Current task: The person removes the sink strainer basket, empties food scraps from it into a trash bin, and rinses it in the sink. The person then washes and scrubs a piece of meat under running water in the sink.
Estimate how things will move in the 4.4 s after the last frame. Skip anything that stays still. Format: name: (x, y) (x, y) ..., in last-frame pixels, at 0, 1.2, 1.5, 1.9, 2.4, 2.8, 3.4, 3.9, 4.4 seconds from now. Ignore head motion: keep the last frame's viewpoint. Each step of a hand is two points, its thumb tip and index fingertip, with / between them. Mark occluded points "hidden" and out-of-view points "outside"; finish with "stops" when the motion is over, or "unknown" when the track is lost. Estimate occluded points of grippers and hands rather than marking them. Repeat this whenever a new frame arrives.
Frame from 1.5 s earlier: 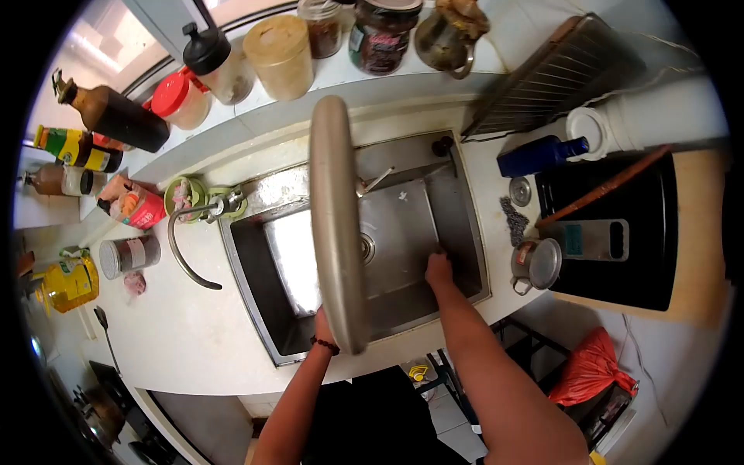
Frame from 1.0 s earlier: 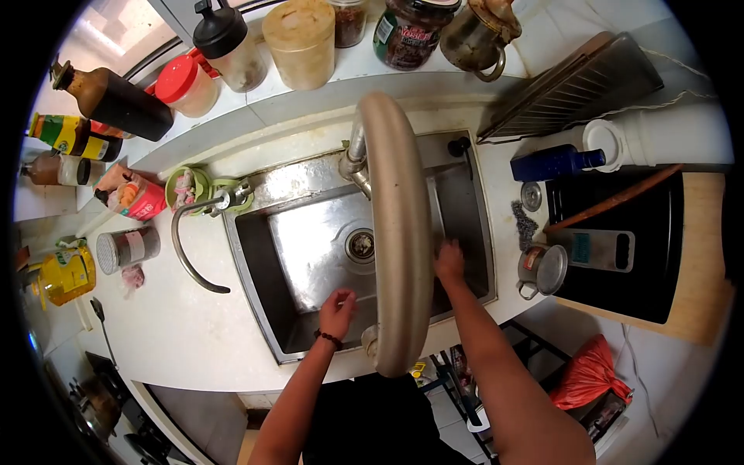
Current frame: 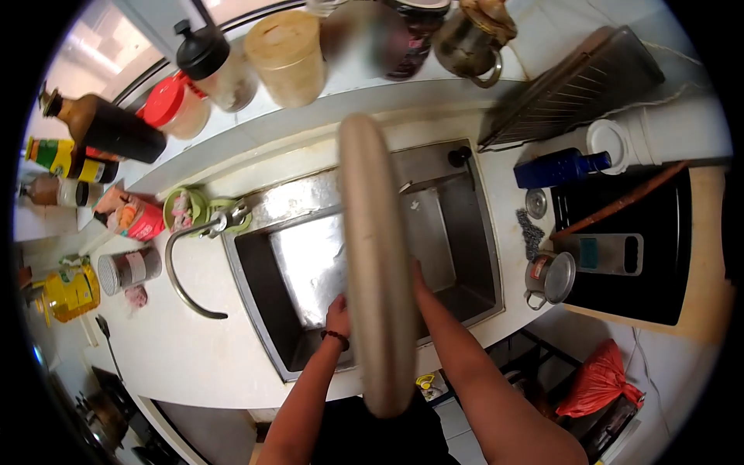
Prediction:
round metal sink strainer basket: (369, 260) (369, 260) (369, 260) (369, 260) (371, 261) (374, 258) (371, 258) (382, 285) (350, 397)
small pinkish-brown cleaning rag: hidden (370, 244) (394, 244) (383, 265) (434, 259) stops
left hand: (355, 298)/(354, 298) (347, 307)/(347, 306) (342, 311)/(342, 311) (351, 283)/(345, 280) (368, 262)/(362, 258) (374, 260)/(368, 255) (375, 262)/(370, 259) (379, 286)/(371, 284) (344, 373)/(340, 367)
right hand: (395, 271)/(389, 264) (367, 257)/(360, 252) (423, 246)/(418, 237) (399, 272)/(392, 264) (445, 278)/(446, 270) (443, 274)/(444, 271) (441, 274)/(442, 273) (436, 284)/(437, 278) (393, 397)/(395, 387)

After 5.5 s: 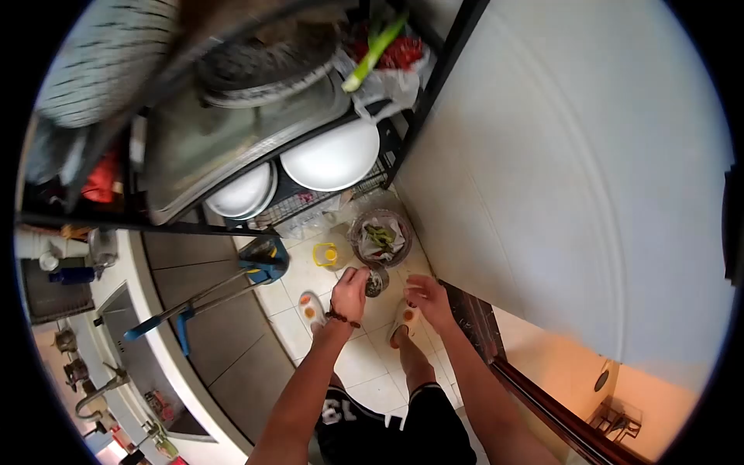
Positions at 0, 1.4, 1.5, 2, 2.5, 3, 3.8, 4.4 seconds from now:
round metal sink strainer basket: (373, 280) (388, 237) (387, 238) (392, 239) (418, 276) (426, 267) hidden (125, 432)
left hand: (364, 277)/(367, 272) (372, 264)/(368, 259) (372, 266)/(368, 261) (370, 274)/(367, 273) (374, 284)/(374, 280) (346, 301)/(348, 294) unknown
right hand: (406, 294)/(410, 280) (391, 248)/(399, 231) (389, 251)/(397, 234) (394, 252)/(403, 232) (413, 284)/(435, 249) (416, 273)/(436, 238) (113, 445)/(98, 409) (110, 386)/(101, 375)

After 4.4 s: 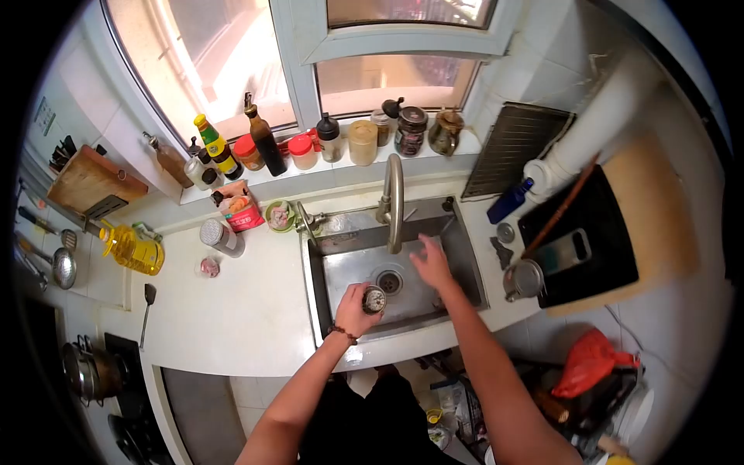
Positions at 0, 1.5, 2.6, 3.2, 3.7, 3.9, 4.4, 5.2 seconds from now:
round metal sink strainer basket: (373, 300) (379, 274) (391, 276) (389, 273) (390, 270) (391, 269) (386, 267) (402, 267)
left hand: (380, 312)/(369, 283) (392, 282)/(377, 264) (396, 281)/(387, 260) (395, 283)/(388, 262) (395, 276)/(383, 257) (396, 275)/(383, 256) (389, 278)/(377, 257) (396, 268)/(395, 262)
right hand: (412, 257)/(422, 237) (391, 271)/(389, 268) (399, 262)/(389, 268) (393, 269)/(392, 262) (397, 263)/(396, 264) (395, 264)/(398, 262) (392, 265)/(394, 261) (411, 260)/(409, 258)

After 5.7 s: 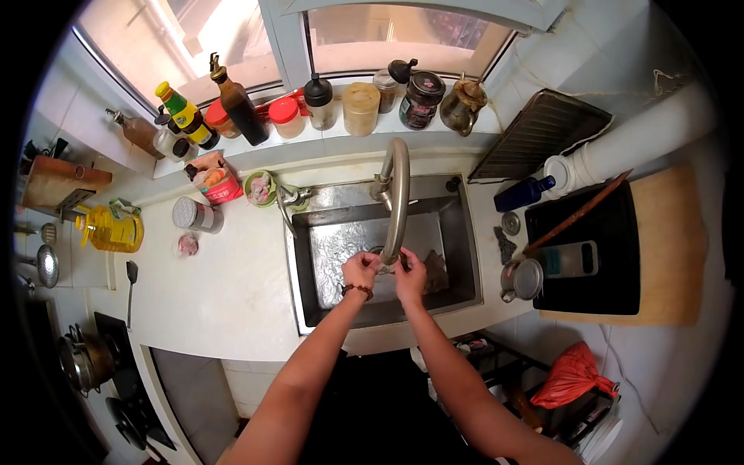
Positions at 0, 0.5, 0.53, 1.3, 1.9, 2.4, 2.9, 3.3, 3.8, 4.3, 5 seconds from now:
round metal sink strainer basket: (385, 262) (389, 264) (390, 264) (383, 263) (381, 265) (382, 268) (384, 257) (357, 267) (337, 275) (353, 284) (374, 287)
left hand: (377, 261)/(375, 259) (380, 261)/(379, 256) (380, 260)/(380, 256) (359, 264)/(357, 265) (372, 251)/(384, 253) (374, 255)/(382, 257) (403, 242)/(389, 251) (352, 245)/(358, 253) (326, 259)/(334, 262) (344, 265)/(355, 272) (370, 280)/(364, 283)
right hand: (393, 257)/(398, 250) (394, 264)/(402, 254) (393, 264)/(402, 255) (387, 264)/(395, 258) (374, 267)/(377, 253) (378, 274)/(379, 260) (408, 251)/(407, 245) (391, 232)/(396, 224) (407, 198)/(407, 200) (380, 283)/(381, 270) (381, 287)/(384, 284)

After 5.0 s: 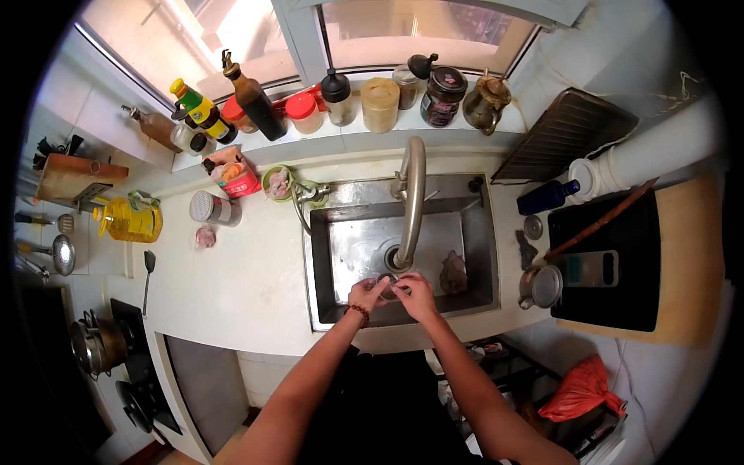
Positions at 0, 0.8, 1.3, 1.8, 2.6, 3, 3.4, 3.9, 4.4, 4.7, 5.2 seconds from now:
round metal sink strainer basket: (389, 287) (399, 258) stops
small pinkish-brown cleaning rag: (452, 273) (452, 273) (452, 269) (376, 266) (353, 239) (405, 252) (445, 241) (425, 226) (397, 236) (385, 249) (386, 272)
left hand: (385, 280)/(380, 283) (371, 283)/(370, 286) (365, 287)/(363, 290) (358, 289)/(356, 291) (353, 284)/(353, 283) (355, 284)/(355, 284) (362, 277)/(362, 277) (356, 276)/(357, 278) (358, 281)/(358, 284) (352, 287)/(352, 288) (374, 277)/(373, 275)
right hand: (396, 288)/(399, 285) (403, 263)/(403, 262) (431, 284)/(439, 268) (377, 269)/(375, 257) (354, 241)/(352, 229) (402, 252)/(405, 242) (442, 240)/(447, 230) (420, 225)/(421, 215) (396, 238)/(391, 227) (385, 256)/(376, 248) (389, 267)/(391, 263)

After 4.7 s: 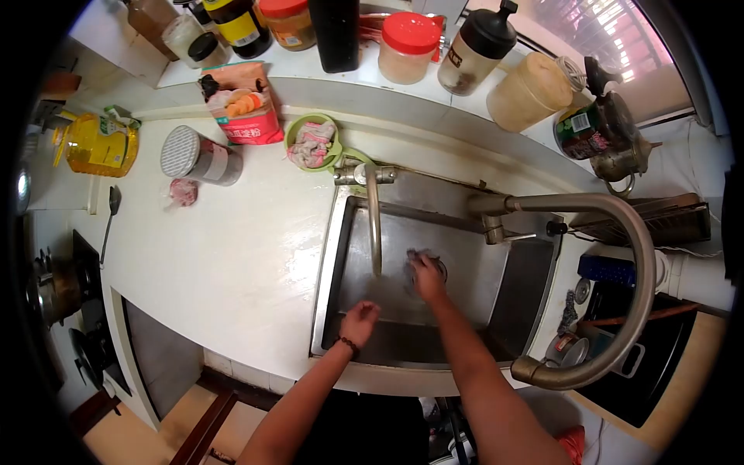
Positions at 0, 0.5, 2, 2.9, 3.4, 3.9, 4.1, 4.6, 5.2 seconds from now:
small pinkish-brown cleaning rag: (420, 262) (445, 330) (456, 335) (483, 327) (471, 319) (456, 323) (454, 320) (502, 366) (481, 330)
thin metal faucet lever: (520, 237) (520, 237) (520, 237) (520, 237) (520, 237) (525, 248) (533, 251) (545, 260) (545, 260)
left hand: (374, 310)/(373, 309) (433, 337)/(425, 324) (467, 333)/(462, 324) (495, 346)/(491, 321) (479, 321)/(478, 306) (464, 324)/(454, 314) (457, 319)/(463, 300) (490, 354)/(529, 344) (464, 337)/(468, 323)
right hand: (419, 273)/(412, 260) (457, 327)/(455, 317) (471, 355)/(479, 349) (491, 305)/(490, 289) (479, 305)/(469, 303) (529, 259)/(511, 251) (551, 248)/(522, 236) (494, 368)/(486, 355) (474, 337)/(474, 325)

